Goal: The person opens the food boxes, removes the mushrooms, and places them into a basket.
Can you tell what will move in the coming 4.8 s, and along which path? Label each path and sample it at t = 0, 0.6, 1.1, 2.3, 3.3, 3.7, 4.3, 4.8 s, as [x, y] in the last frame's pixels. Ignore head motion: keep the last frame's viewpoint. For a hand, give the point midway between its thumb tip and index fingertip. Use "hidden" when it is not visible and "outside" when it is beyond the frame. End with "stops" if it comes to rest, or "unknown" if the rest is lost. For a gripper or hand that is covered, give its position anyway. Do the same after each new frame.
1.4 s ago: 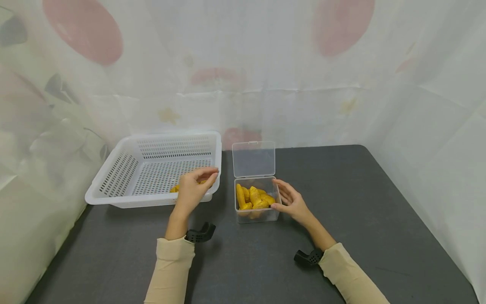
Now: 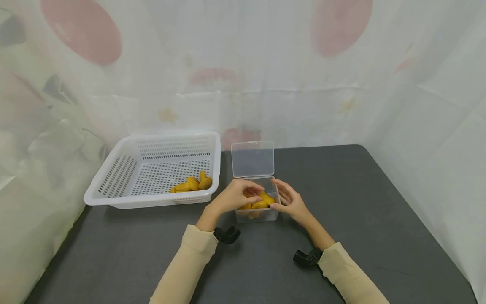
yellow mushroom: [259, 203] [261, 203] [262, 198] [260, 190] [248, 181] [238, 175] [222, 171] [204, 167]
left hand: [257, 197] [257, 205] [258, 203] [255, 201] [242, 189] [232, 184] [215, 177] [196, 172]

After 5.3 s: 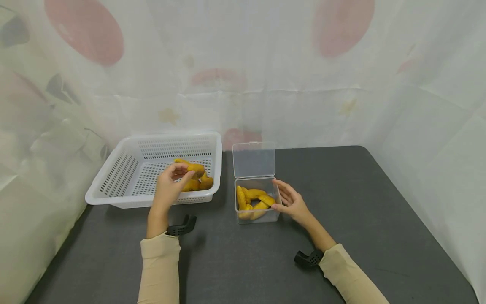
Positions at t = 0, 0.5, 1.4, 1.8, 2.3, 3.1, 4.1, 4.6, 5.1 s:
yellow mushroom: [191, 167] [178, 182] stops
left hand: [185, 171] [181, 170] [196, 170] [211, 174] [229, 180] [259, 192] [266, 200] stops

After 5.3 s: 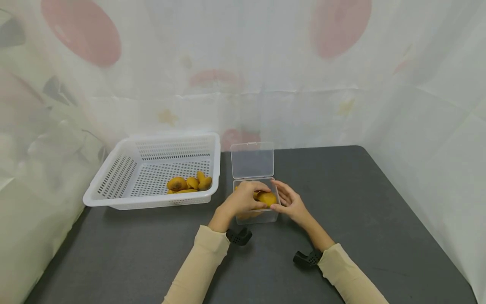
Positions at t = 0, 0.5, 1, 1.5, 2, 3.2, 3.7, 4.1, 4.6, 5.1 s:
yellow mushroom with broad cap: [265, 201] [263, 195] [258, 187] [246, 181] [230, 177] [194, 171] [202, 181] stops
left hand: [264, 199] [262, 191] [256, 182] [242, 176] [224, 173] [185, 165] [186, 169] [188, 169] [194, 168] [202, 171]

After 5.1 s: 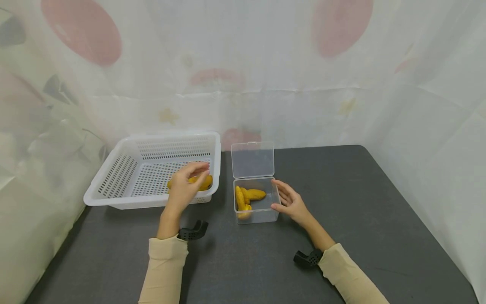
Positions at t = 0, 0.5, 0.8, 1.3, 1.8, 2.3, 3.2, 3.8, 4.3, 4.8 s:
left hand: [203, 170] [214, 174] [223, 178] [236, 186] [243, 191] [244, 192] [248, 192] [245, 193] [249, 195] [248, 197]

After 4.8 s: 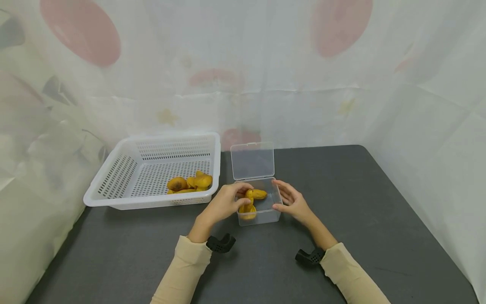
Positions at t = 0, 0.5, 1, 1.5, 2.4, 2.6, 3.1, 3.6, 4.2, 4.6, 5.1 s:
yellow mushroom with flared cap: [248, 204] [249, 202] [254, 194] [253, 192] [234, 177] [224, 174] [204, 171] [188, 172] [188, 189] stops
left hand: [248, 197] [249, 193] [246, 186] [244, 183] [221, 171] [210, 169] [188, 167] [171, 167] [165, 171] [171, 171] [188, 174]

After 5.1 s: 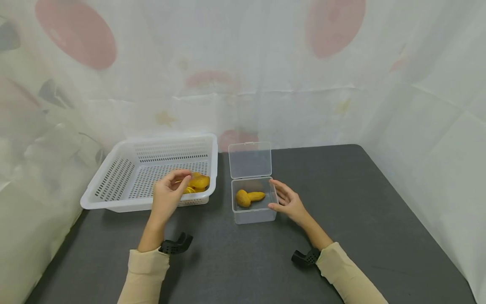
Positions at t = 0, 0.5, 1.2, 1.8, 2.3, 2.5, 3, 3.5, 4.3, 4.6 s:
yellow mushroom with round cap: [249, 198] [249, 198] [249, 198] [249, 198] [249, 198] [252, 196] [251, 198] [249, 204] [252, 210] [255, 211]
left hand: [185, 176] [202, 178] [235, 186] [248, 190] [250, 197] [247, 197] [251, 192] [251, 192] [251, 202] [250, 207]

